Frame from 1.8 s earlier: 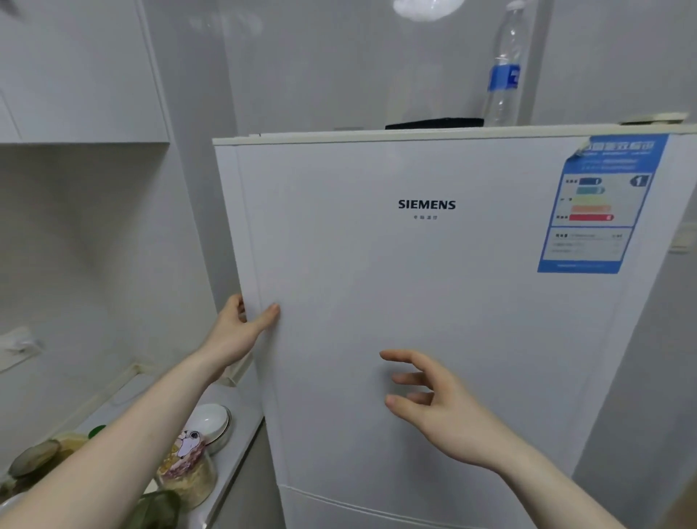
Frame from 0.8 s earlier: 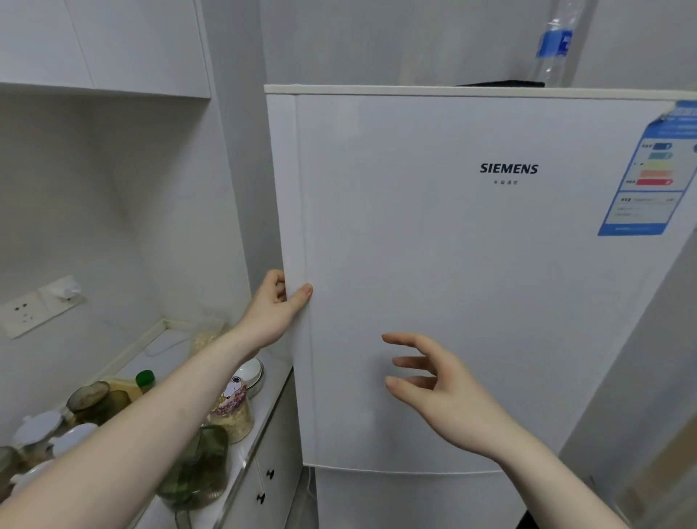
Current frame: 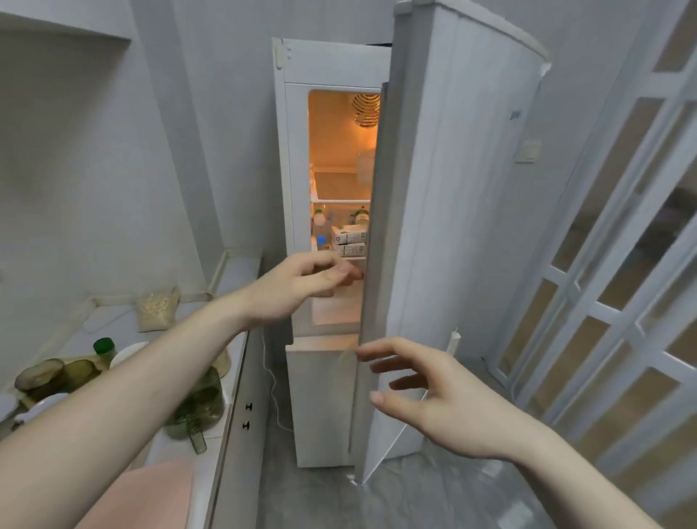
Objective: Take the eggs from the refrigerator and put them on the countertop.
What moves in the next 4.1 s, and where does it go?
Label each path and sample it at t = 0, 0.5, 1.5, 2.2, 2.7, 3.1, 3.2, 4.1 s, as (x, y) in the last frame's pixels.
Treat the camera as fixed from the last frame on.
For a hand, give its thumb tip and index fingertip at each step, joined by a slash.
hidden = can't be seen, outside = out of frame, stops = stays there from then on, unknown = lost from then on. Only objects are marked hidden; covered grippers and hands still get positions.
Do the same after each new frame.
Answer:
white refrigerator door: (446, 251) (624, 298) stops
brown egg: hidden (453, 256) (453, 256) (483, 249) (484, 244) (474, 237) (466, 234) (430, 274)
pale cream egg: hidden (477, 262) (477, 262) hidden hidden hidden hidden (548, 305)
left hand: (344, 264)/(360, 272) (356, 281)/(363, 278) (458, 261)/(457, 248) (474, 271)/(473, 267) (474, 266)/(467, 267) (470, 234)/(467, 236) (461, 231)/(458, 234) (423, 263)/(435, 279)
right hand: (374, 388)/(359, 353) (411, 386)/(408, 343) (485, 303)/(485, 279) (492, 279)/(494, 251) (490, 277)/(493, 252) (472, 266)/(481, 262) (483, 270)/(483, 265) (523, 306)/(531, 316)

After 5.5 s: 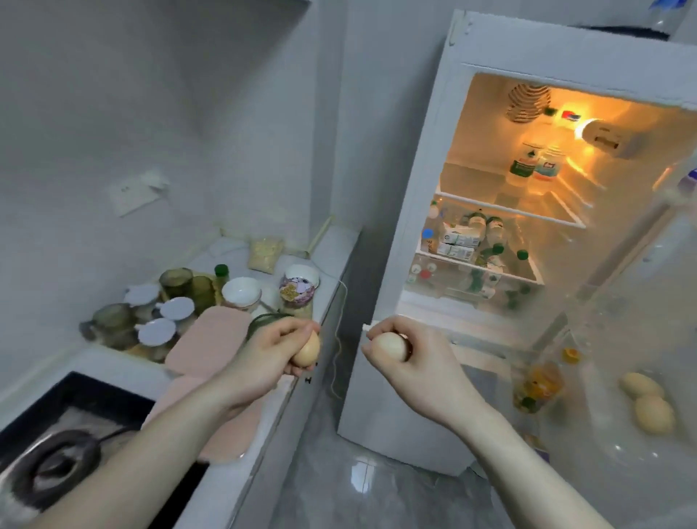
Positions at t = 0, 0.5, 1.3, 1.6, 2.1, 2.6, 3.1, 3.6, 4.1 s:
brown egg: (306, 349) outside hidden hidden hidden hidden hidden hidden hidden
pale cream egg: (389, 349) (184, 434) hidden hidden hidden hidden hidden hidden hidden
left hand: (308, 326)/(321, 332) (65, 509)/(80, 494) unknown
right hand: (366, 345)/(374, 346) (173, 464)/(159, 446) unknown

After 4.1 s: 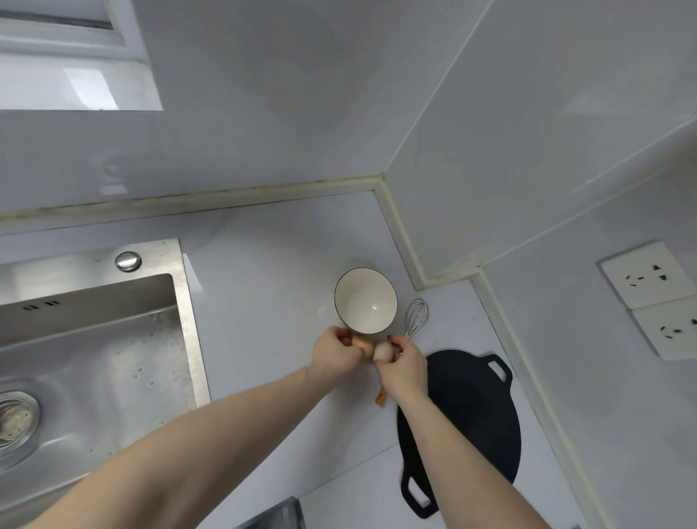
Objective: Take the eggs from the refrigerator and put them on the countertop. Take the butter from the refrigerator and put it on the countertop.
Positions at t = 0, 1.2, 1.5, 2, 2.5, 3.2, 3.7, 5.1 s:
left hand: (362, 352)/(351, 337) (340, 365)/(341, 350) (360, 362)/(353, 365) (357, 364)/(362, 353) (348, 371)/(358, 363) (358, 362)/(370, 338) (340, 374)/(356, 357) unknown
right hand: (381, 351)/(388, 336) (380, 404)/(387, 381) (380, 423)/(383, 402) (392, 437)/(398, 413) (396, 447)/(403, 420) (400, 470)/(410, 447) (404, 487)/(412, 460) unknown

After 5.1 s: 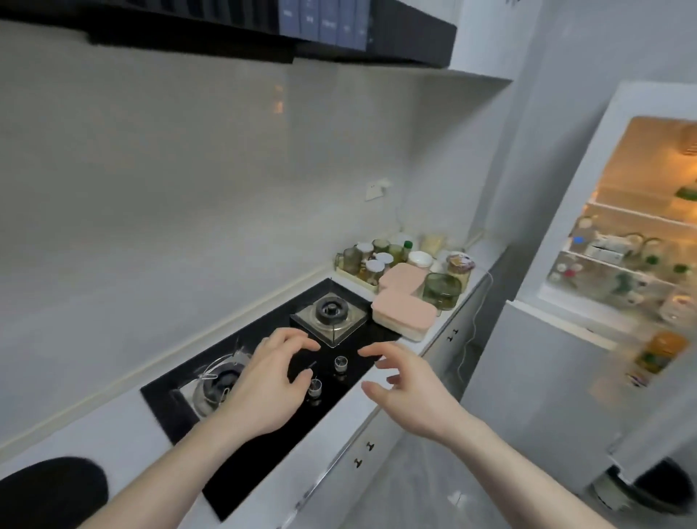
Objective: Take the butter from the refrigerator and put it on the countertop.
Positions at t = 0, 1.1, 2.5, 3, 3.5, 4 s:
left hand: (310, 368)/(320, 347) (590, 299)/(604, 288) outside outside outside outside
right hand: (365, 379)/(358, 351) (652, 323)/(658, 303) outside outside outside outside

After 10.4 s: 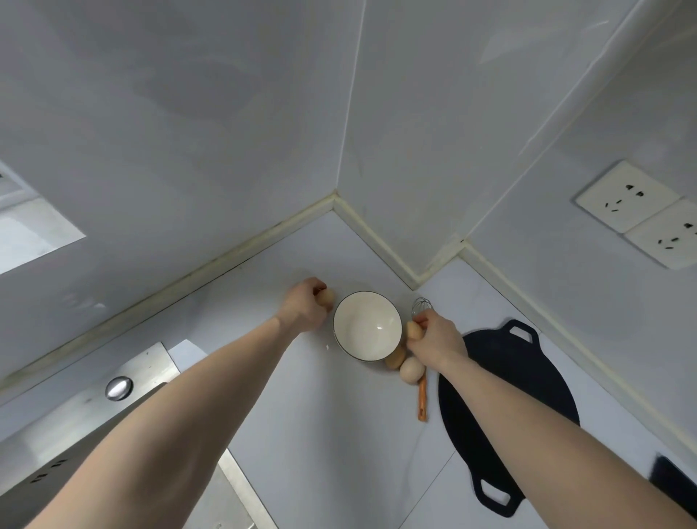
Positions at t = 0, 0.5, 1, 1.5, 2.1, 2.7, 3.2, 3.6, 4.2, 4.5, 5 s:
light tan egg: (326, 298) (335, 296) (340, 299) (337, 299) (337, 299) (337, 299) hidden hidden hidden hidden hidden
left hand: (327, 297)/(324, 290) (332, 296)/(328, 284) (342, 295)/(333, 290) (324, 322)/(321, 307) (274, 409)/(295, 371) (291, 492)/(313, 453) outside outside unknown
right hand: (411, 337)/(413, 321) (410, 336)/(404, 322) (414, 335)/(414, 317) (422, 369)/(419, 345) (419, 427)/(417, 394) outside/(423, 479) outside outside unknown

